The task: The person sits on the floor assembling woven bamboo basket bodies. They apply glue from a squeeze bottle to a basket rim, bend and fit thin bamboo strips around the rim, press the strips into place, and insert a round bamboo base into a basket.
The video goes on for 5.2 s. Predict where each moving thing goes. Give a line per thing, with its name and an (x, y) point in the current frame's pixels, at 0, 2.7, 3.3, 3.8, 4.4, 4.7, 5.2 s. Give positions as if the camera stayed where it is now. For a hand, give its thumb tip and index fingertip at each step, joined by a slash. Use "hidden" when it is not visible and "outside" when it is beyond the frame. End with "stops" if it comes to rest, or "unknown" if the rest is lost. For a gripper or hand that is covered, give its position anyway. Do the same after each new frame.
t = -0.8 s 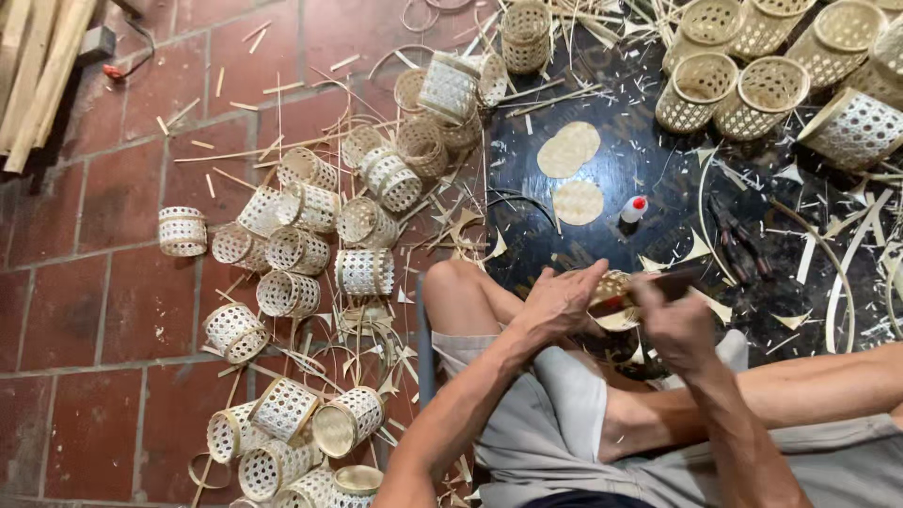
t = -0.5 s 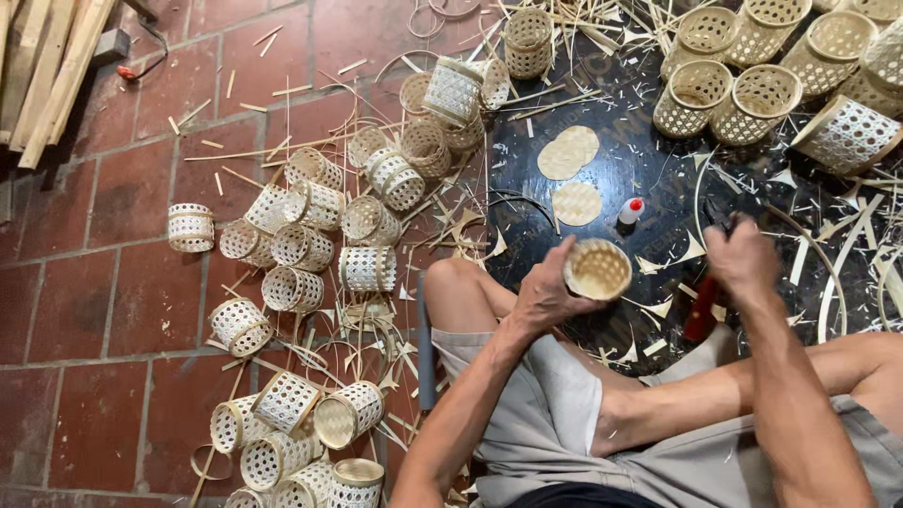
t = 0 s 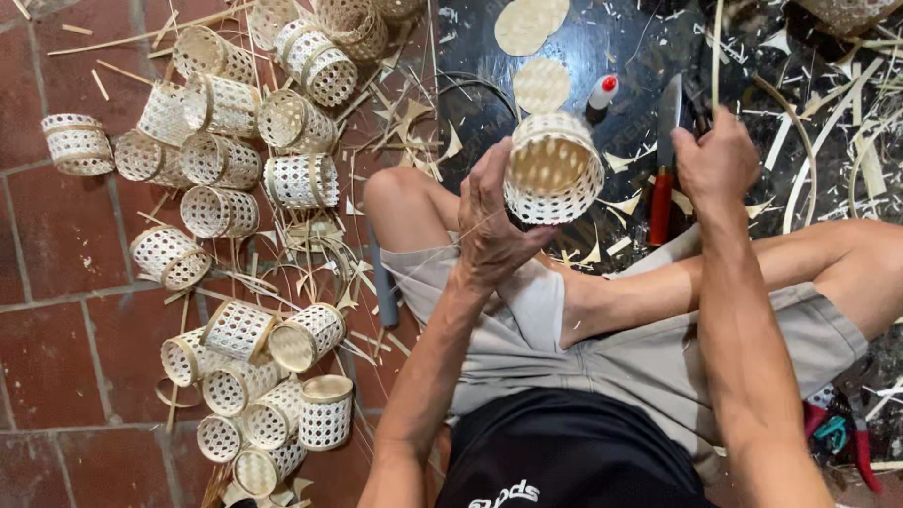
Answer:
woven bamboo basket: (553, 169) (571, 377) (568, 186) (579, 195) (594, 195) stops
red-handled knife: (665, 162) (665, 162) (665, 162) (673, 164) (564, 149) (563, 138) (565, 110)
left hand: (558, 220)/(502, 145) (463, 328)/(553, 320) (558, 214)/(544, 155) (570, 249)/(559, 155) (579, 251)/(571, 165) stops

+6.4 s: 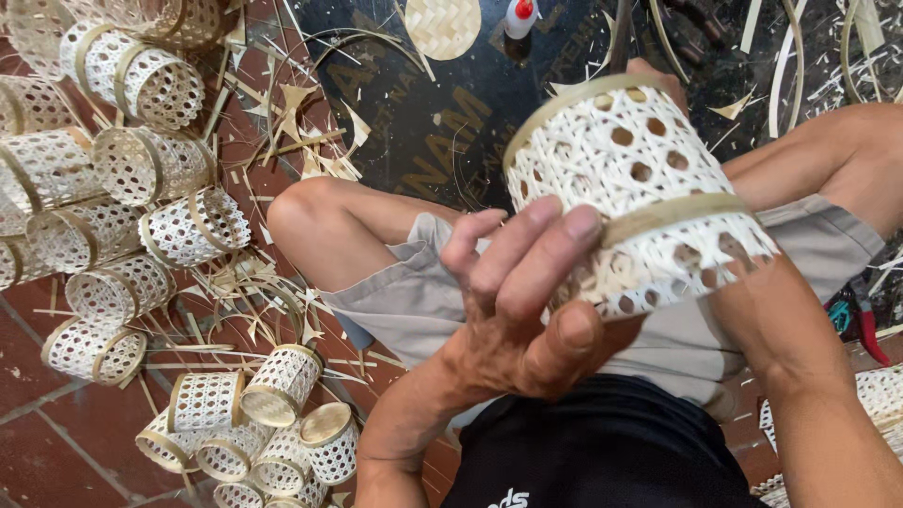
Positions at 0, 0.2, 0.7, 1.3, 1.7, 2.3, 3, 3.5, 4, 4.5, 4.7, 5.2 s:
woven bamboo basket: (635, 198) (659, 236) (715, 302) (659, 321) (687, 368) (468, 145) (415, 181) (451, 238) (463, 248) (482, 281) (512, 293) (558, 344)
red-handled knife: (619, 42) (618, 53) (605, 108) (610, 96) (608, 94) (603, 91) (603, 123) stops
glue bottle with red cap: (519, 17) (519, 17) (519, 17) (519, 17) (519, 17) (519, 17) (577, 151) (653, 266) (659, 282) (702, 268) (744, 252) (709, 297)
left hand: (625, 281)/(581, 301) (664, 327)/(601, 330) (714, 342)/(640, 257) (651, 449)/(554, 275) (600, 414)/(572, 413) (496, 197)/(433, 110) (351, 244)/(358, 143) (398, 326)/(385, 187) (437, 352)/(389, 200) (477, 387)/(387, 224) (540, 381)/(489, 342) (546, 422)/(594, 433)
right hand: (614, 85)/(623, 80) (609, 88)/(623, 85) (599, 88)/(618, 87) (599, 85)/(616, 82) (597, 85)/(612, 81) (567, 47)/(601, 15) (570, 171)/(577, 121) (655, 279)/(679, 225) (646, 296)/(667, 243) (694, 285)/(691, 228) (754, 269)/(741, 216) (701, 311)/(706, 249)

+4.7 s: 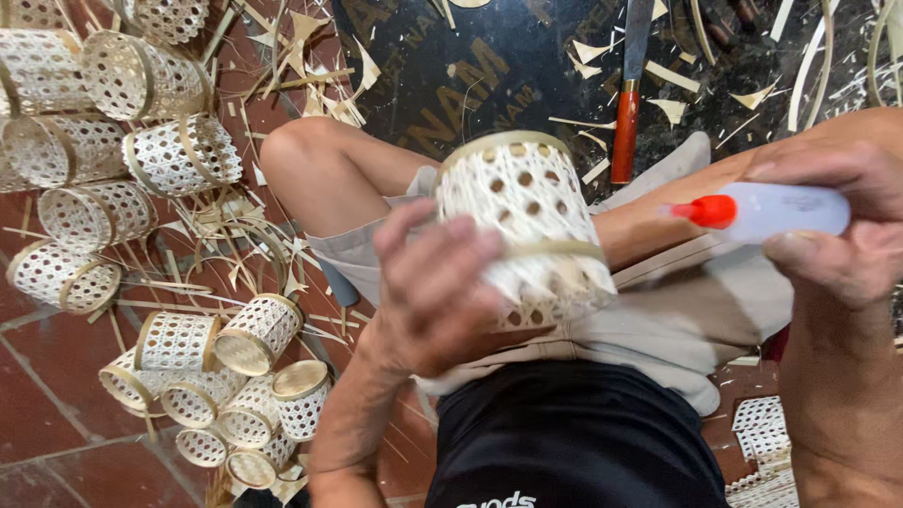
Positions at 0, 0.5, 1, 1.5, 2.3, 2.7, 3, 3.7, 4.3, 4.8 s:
woven bamboo basket: (525, 229) (564, 293) (567, 290) (567, 296) (573, 266) (510, 143) (526, 165) (512, 215) (505, 229) (505, 225)
glue bottle with red cap: (769, 213) (728, 247) (736, 255) (720, 282) (737, 235) (749, 209) (710, 216) (627, 201) (590, 209) (627, 183)
bamboo rim ring: hidden hidden (629, 345) hidden hidden (457, 147) (499, 213) (505, 258) (505, 261) (476, 277)
left hand: (540, 330)/(499, 266) (540, 374)/(594, 380) (553, 372)/(607, 377) (551, 383)/(606, 379) (558, 348)/(563, 297) (443, 210)/(456, 106) (471, 212)/(530, 177) (473, 265)/(543, 243) (473, 268)/(541, 253) (514, 291)/(513, 239)
right hand: (774, 237)/(768, 180) (716, 271)/(733, 203) (716, 281)/(738, 211) (701, 310)/(712, 242) (733, 263)/(735, 205) (736, 219)/(769, 175) (697, 223)/(728, 182) (614, 215)/(636, 166) (578, 217)/(598, 181) (641, 221)/(632, 172)

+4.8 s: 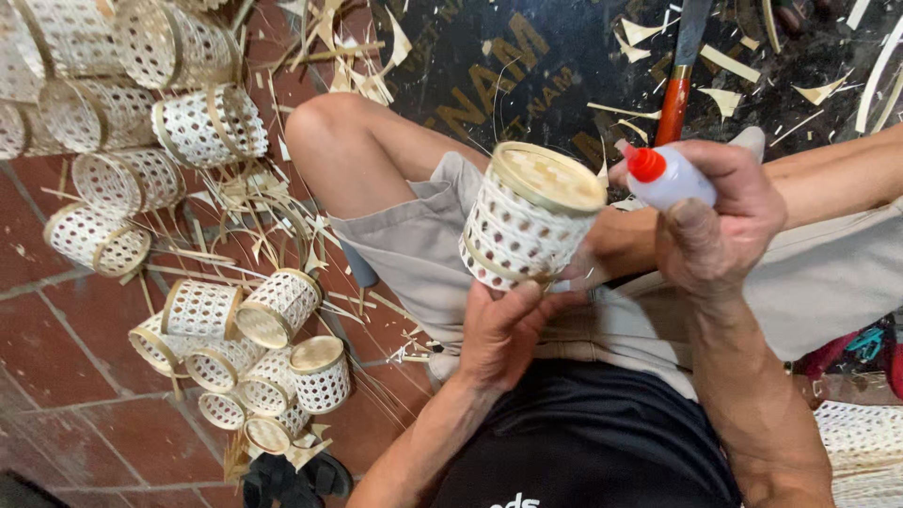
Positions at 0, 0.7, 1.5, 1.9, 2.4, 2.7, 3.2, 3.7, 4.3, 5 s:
woven bamboo basket: (531, 216) (578, 235) (554, 226) (548, 247) (513, 231) (588, 221) (614, 218) (519, 76) (572, 64) (575, 87)
glue bottle with red cap: (669, 179) (749, 235) (788, 254) (749, 262) (797, 316) (748, 310) (670, 305) (819, 36) outside outside
bamboo rim ring: (497, 268) hidden hidden (463, 254) hidden hidden hidden hidden hidden (574, 86)
left hand: (535, 286)/(538, 231) (486, 224)/(575, 219) (500, 278)/(505, 183) (512, 334)/(470, 188) (448, 237)/(513, 105) (479, 201)/(602, 111) (526, 196)/(625, 133) (459, 78)/(472, 29) (580, 100)/outside (537, 67)/(539, 73)
right hand: (681, 222)/(676, 167) (697, 247)/(745, 194) (707, 259)/(770, 207) (694, 261)/(753, 226) (743, 339)/(779, 258) (710, 340)/(728, 262) (644, 322)/(668, 254) (786, 46)/outside outside (618, 71)/(610, 67)

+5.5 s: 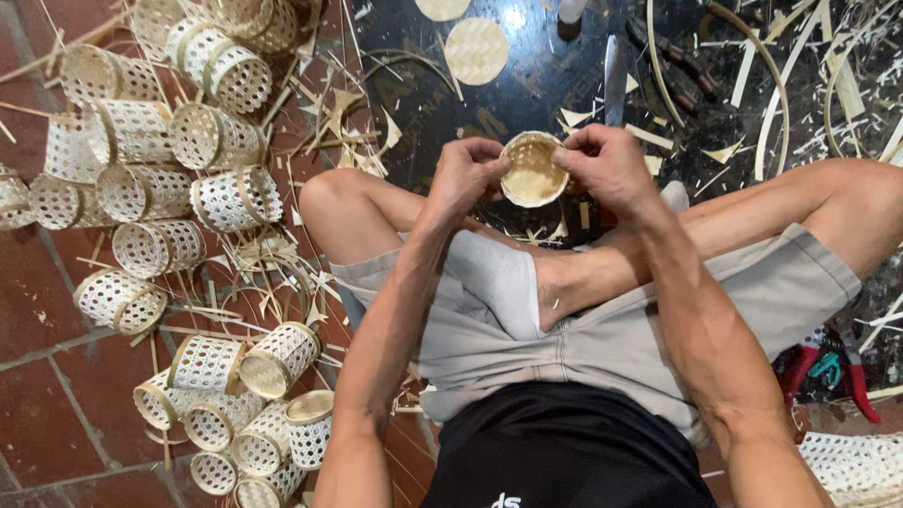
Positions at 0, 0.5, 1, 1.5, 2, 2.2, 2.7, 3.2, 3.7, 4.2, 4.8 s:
bamboo rim ring: (533, 169) (537, 172) (534, 184) (534, 210) (531, 177) (536, 171) (537, 170) (535, 168) stops
left hand: (508, 160)/(505, 156) (509, 168)/(507, 157) (515, 173)/(507, 164) (512, 174)/(508, 161) (506, 160)/(503, 145) (513, 157)/(509, 149) (516, 162)/(515, 156) (509, 153)/(514, 137) (522, 133)/(529, 122) (512, 128)/(524, 122) (497, 171)/(494, 158)
right hand: (562, 157)/(566, 153) (579, 153)/(579, 143) (564, 159)/(565, 157) (561, 183)/(555, 168) (567, 162)/(565, 142) (574, 152)/(572, 139) (570, 139)/(573, 137) (564, 132)/(568, 135) (560, 129)/(566, 130) (552, 135)/(554, 137) (555, 176)/(564, 165)

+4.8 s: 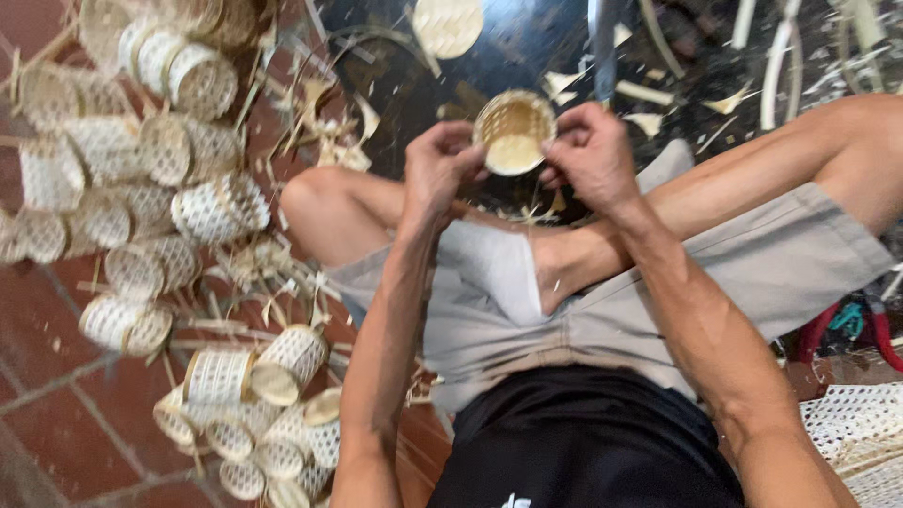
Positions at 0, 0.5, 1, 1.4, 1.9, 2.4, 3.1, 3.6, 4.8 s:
curved tan bamboo strip: (794, 56) outside (740, 42) hidden hidden hidden hidden (353, 257) hidden
curved pale bamboo strip: (659, 37) (659, 37) (659, 37) (659, 37) outside outside (655, 43) stops
dark pruning shears: (687, 28) (687, 28) (687, 28) (687, 28) (687, 28) (687, 28) (611, 162) (562, 212) (538, 212)
left hand: (483, 142)/(478, 129) (446, 138)/(438, 122) (448, 108)/(451, 91) (473, 119)/(495, 108) (475, 208)/(477, 212) (485, 211)/(493, 193) (499, 191)/(508, 172) (501, 202)/(505, 191) (492, 196)/(488, 197)
right hand: (544, 141)/(554, 127) (759, 22)/(770, 18) (734, 54)/(724, 54) (583, 147)/(575, 144) (634, 63)/(646, 72) outside (631, 213)/(615, 188) (606, 233)/(594, 215) (571, 248)/(550, 216)

